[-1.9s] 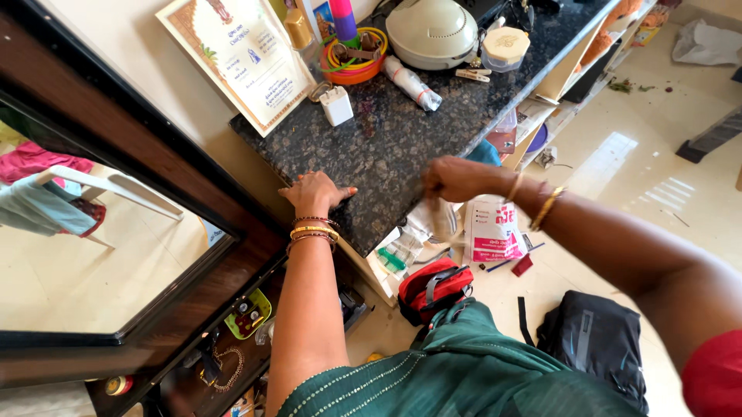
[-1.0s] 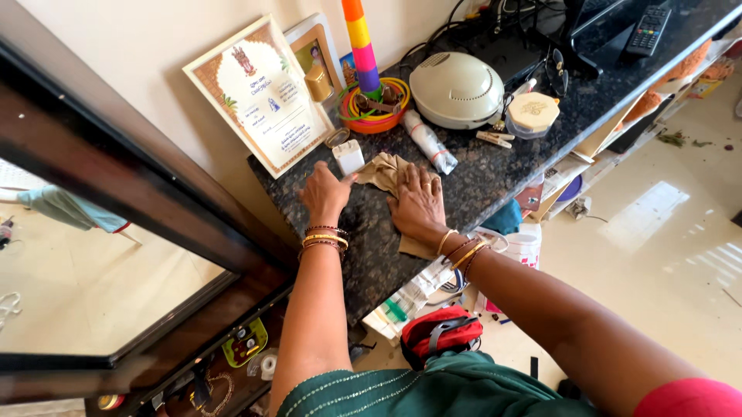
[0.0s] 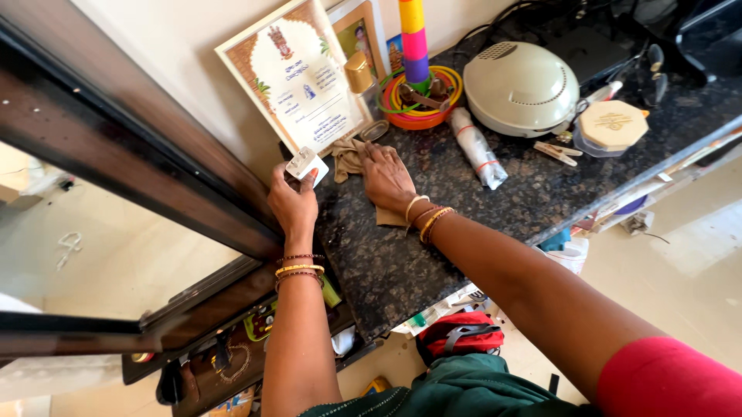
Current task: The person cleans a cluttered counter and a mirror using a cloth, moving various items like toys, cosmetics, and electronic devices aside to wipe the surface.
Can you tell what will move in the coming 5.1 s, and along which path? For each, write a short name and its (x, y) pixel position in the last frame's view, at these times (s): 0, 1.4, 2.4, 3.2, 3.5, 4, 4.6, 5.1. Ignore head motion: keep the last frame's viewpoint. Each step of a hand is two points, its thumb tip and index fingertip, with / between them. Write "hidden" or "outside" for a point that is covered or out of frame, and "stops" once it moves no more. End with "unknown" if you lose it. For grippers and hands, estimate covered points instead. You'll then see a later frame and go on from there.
beige cleaning cloth: (355, 161) (376, 267) (402, 234) (333, 275) (356, 326) (423, 256) (521, 198) (380, 287)
white charger plug: (307, 167) (342, 161) (378, 157) stops
left hand: (315, 169)/(291, 165) (349, 166)/(327, 155) (325, 173)/(306, 164) (301, 197)/(296, 190) (357, 203)/(347, 195) (394, 228)/(368, 202) (384, 230)/(361, 204) (363, 220)/(353, 202)
right hand: (364, 167)/(360, 142) (400, 251)/(372, 259) (425, 255)/(412, 234) (353, 266)/(325, 275) (389, 321)/(354, 320) (421, 259)/(414, 237) (510, 211)/(508, 187) (391, 306)/(372, 286)

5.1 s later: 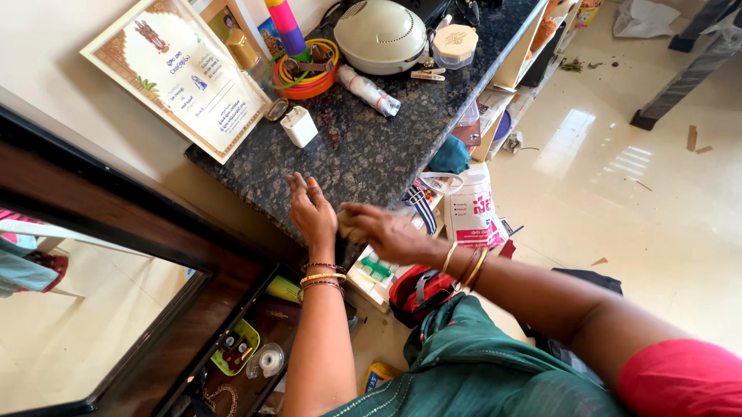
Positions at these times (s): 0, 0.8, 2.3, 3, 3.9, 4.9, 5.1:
beige cleaning cloth: (352, 225) (347, 277) (468, 88) (499, 43) (424, 128) (434, 122) (438, 122)
left hand: (312, 179)/(295, 174) (282, 185)/(293, 176) (415, 127)/(359, 131) (416, 127)/(363, 127) (385, 126)/(354, 121) stops
right hand: (369, 237)/(346, 226) (372, 289)/(334, 286) (483, 94)/(461, 89) (505, 66)/(487, 44) (430, 145)/(415, 121) (416, 147)/(409, 125) (412, 154)/(394, 128)

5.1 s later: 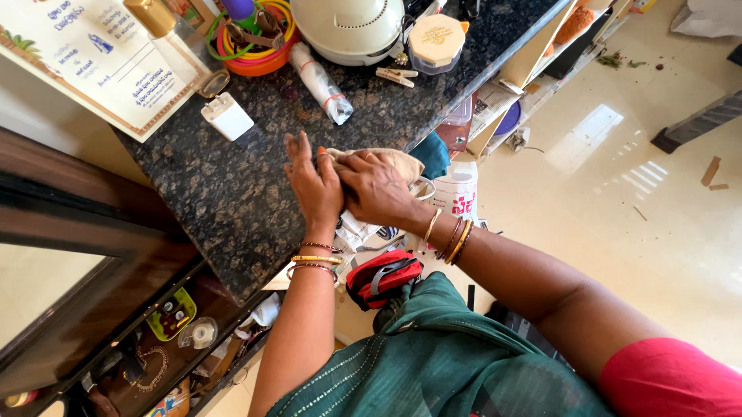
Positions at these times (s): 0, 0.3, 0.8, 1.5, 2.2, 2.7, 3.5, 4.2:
beige cleaning cloth: (385, 163) (386, 164) (380, 161) (338, 160) (305, 188) (261, 261) (268, 251) (389, 152)
left hand: (321, 152)/(299, 131) (322, 152)/(302, 131) (320, 149)/(302, 131) (263, 190)/(238, 178) (222, 215)/(214, 193) (207, 227)/(198, 200) (216, 231)/(208, 201) (224, 231)/(208, 202)
right hand: (345, 196)/(331, 161) (341, 191)/(328, 167) (335, 181)/(323, 157) (326, 176)/(317, 156) (300, 199)/(286, 181) (294, 272)/(258, 258) (283, 276)/(255, 246) (405, 177)/(382, 144)

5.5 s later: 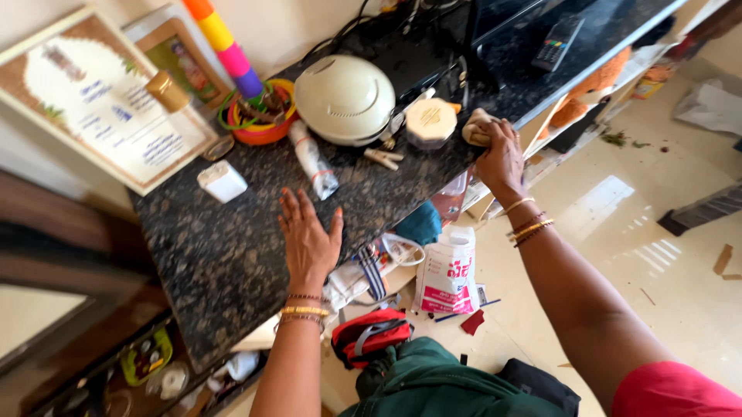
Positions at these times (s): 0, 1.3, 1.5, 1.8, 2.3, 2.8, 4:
beige cleaning cloth: (479, 129) (229, 237) (230, 231) (228, 225) (236, 237) (237, 247) (235, 300)
left hand: (339, 213)/(296, 192) (225, 284)/(201, 261) (225, 277)/(199, 254) (223, 277)/(196, 251) (231, 289)/(206, 265) (229, 298)/(203, 274) (104, 385)/(81, 351)
right hand: (491, 150)/(478, 124) (235, 275)/(225, 244) (233, 267)/(225, 236) (229, 263)/(225, 229) (235, 276)/(231, 243) (235, 286)/(232, 254) (251, 334)/(252, 312)

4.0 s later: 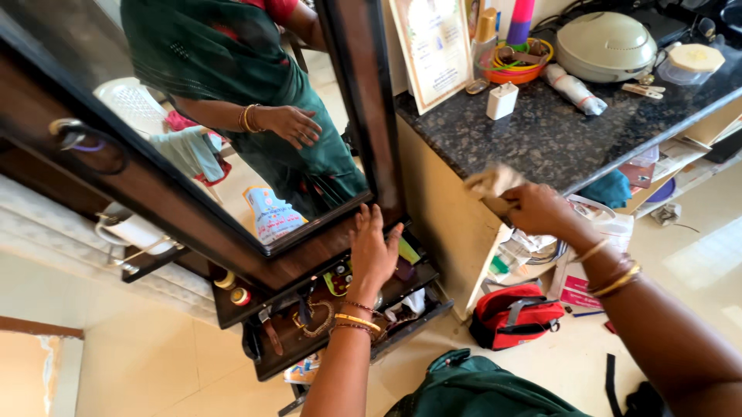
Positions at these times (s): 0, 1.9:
left hand: (401, 228)/(375, 206) (196, 203)/(193, 213)

